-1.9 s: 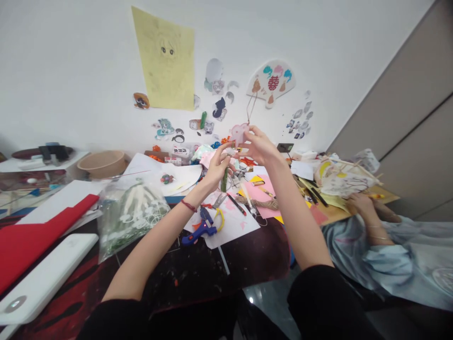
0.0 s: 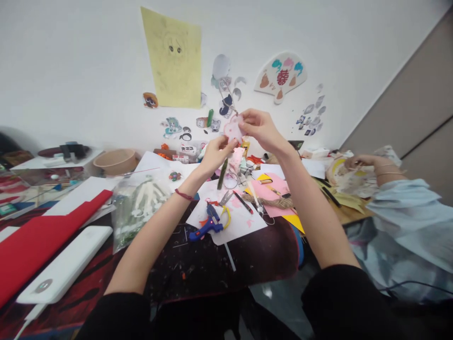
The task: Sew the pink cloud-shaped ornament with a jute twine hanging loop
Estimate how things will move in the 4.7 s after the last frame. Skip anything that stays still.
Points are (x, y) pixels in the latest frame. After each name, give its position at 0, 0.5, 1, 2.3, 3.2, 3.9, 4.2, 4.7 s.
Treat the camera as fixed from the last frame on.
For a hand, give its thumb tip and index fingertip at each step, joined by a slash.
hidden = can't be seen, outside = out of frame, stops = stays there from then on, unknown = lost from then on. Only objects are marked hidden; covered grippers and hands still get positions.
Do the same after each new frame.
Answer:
pink cloud ornament with twine loop: (234, 129) (230, 136) (230, 129) (244, 148) (249, 150) (262, 136) (279, 142) (257, 138)
green tassel: (223, 173) (229, 175) (229, 171) (235, 182) (237, 195) (243, 192) (271, 192) (246, 187)
cream tassel: (253, 194) (253, 194) (253, 192) (274, 157) (274, 169) (275, 165) (252, 200) (263, 197)
left hand: (240, 140)/(237, 144) (240, 144)/(236, 146) (240, 138)/(232, 142) (252, 158)/(245, 160) (255, 162)/(249, 165) (272, 145)/(267, 153) (288, 152)/(283, 160) (268, 149)/(260, 154)
right hand: (236, 122)/(239, 122) (233, 132)/(234, 130) (255, 177)/(258, 175) (283, 154)/(282, 160) (270, 167)/(267, 167) (281, 165)/(281, 167) (269, 169)/(263, 165) (258, 165)/(253, 169)

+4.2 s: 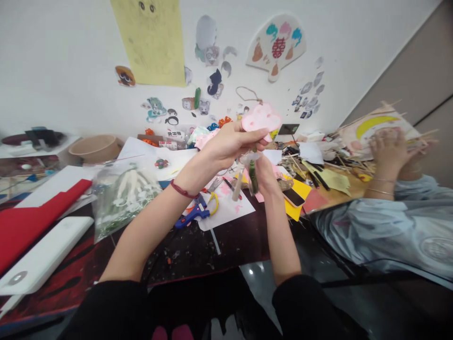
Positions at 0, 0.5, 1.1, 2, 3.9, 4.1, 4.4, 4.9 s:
pink cloud ornament with twine loop: (261, 119) (236, 114) (254, 142) (246, 135) (227, 91) (232, 97) (245, 120) (268, 132)
green tassel: (253, 177) (225, 172) (248, 185) hidden (245, 184) (255, 185) (265, 177) (268, 159)
cream tassel: (237, 186) (250, 183) (265, 178) (237, 174) (223, 142) (223, 146) (235, 159) (233, 173)
left hand: (271, 130)/(266, 140) (248, 128)/(241, 134) (259, 148)/(253, 154) (251, 137)/(245, 148) (229, 92)/(226, 100) (235, 100)/(231, 102) (250, 121)/(246, 122) (273, 138)/(267, 148)
right hand: (254, 152)/(249, 149) (240, 147)/(235, 152) (273, 139)/(269, 144) (249, 140)/(247, 142) (245, 182)/(248, 177) (254, 181)/(256, 176) (267, 182)/(267, 178) (271, 165)/(267, 161)

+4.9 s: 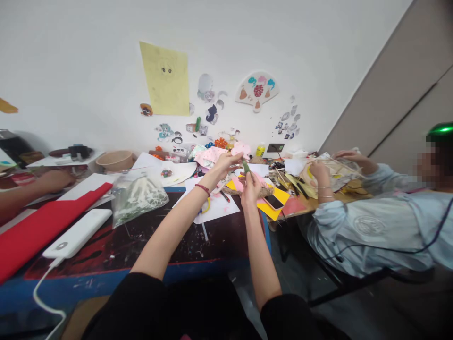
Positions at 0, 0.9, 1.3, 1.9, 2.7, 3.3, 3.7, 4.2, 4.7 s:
pink cloud ornament with twine loop: (241, 149) (221, 113) (214, 122) (165, 157) (171, 175) (179, 173) (190, 178) (207, 168) (205, 173)
green tassel: (246, 168) (231, 186) (226, 187) (225, 185) (223, 181) (215, 180) stops
cream tassel: (224, 181) (214, 151) (217, 189) stops
left hand: (244, 153)/(242, 160) (228, 115)/(223, 122) (219, 123)/(216, 131) (168, 156)/(164, 154) (176, 178)/(175, 184) (181, 172)/(182, 180) (190, 177)/(189, 184) (194, 185)/(192, 185) (196, 191)/(192, 190)
right hand: (247, 172)/(246, 170) (238, 189)/(239, 187) (227, 195)/(229, 191) (229, 198)/(231, 191) (237, 192)/(235, 191) (221, 179)/(213, 180) (204, 178)/(202, 176) (206, 163)/(210, 169) (204, 169)/(207, 175)

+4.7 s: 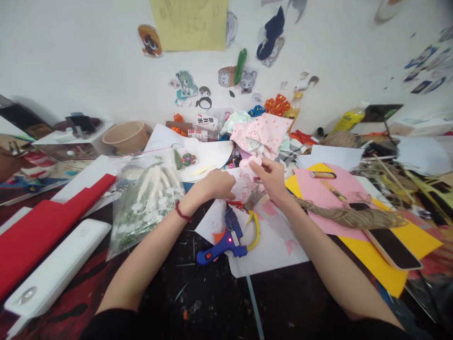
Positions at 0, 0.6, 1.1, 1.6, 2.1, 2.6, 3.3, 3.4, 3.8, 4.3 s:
pink cloud ornament with twine loop: (251, 168) (257, 163) (267, 144) (275, 85) (272, 98) (269, 102) (269, 111) (270, 111) (272, 114) (323, 130)
small pink bead: hidden (237, 157) (238, 137) (241, 117) (242, 124) (243, 125) (243, 128) (246, 130) (249, 134) (251, 148)
left hand: (233, 198)/(226, 196) (242, 160)/(238, 154) (239, 138)/(240, 131) (251, 128)/(241, 110) (250, 124)/(240, 119) (243, 120)/(244, 134) (244, 126)/(245, 137) (249, 129)/(244, 135) (254, 133)/(243, 133) (263, 151)/(258, 143)
right hand: (250, 162)/(254, 172) (257, 156)/(258, 168) (267, 140)/(265, 144) (272, 95)/(271, 102) (257, 110)/(263, 122) (256, 116)/(263, 128) (249, 126)/(263, 139) (250, 126)/(262, 138) (256, 127)/(266, 139) (312, 141)/(370, 146)

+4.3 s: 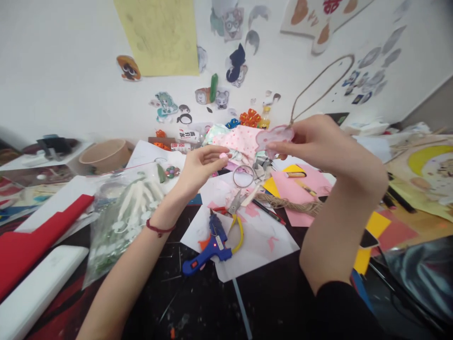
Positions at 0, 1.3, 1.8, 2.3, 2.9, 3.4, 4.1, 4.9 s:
pink cloud ornament with twine loop: (275, 138) (220, 171) (221, 194) (222, 216) (218, 218) (221, 218) stops
right hand: (269, 147)/(307, 148) (217, 173)/(227, 186) unknown

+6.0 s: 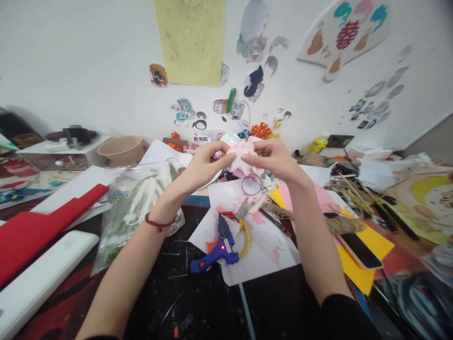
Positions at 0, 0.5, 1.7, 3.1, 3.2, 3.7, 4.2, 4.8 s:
pink cloud ornament with twine loop: (241, 155) (235, 146) (249, 124) (252, 119) (250, 121) (253, 134) (238, 121) (216, 109)
small pink bead: (219, 154) (208, 148) (214, 145) (221, 142) (223, 142) hidden hidden hidden
left hand: (239, 154)/(229, 162) (230, 145)/(224, 156) (230, 151)/(215, 143) (234, 147)/(229, 141) (233, 145)/(229, 140) (241, 146)/(233, 146) (223, 134)/(219, 137) (205, 118)/(200, 130)
right hand: (241, 160)/(253, 165) (239, 162)/(245, 164) (250, 142)/(255, 151) (251, 139)/(256, 150) (250, 141)/(256, 153) (263, 157)/(264, 162) (269, 207)/(268, 203) (266, 200)/(268, 202)

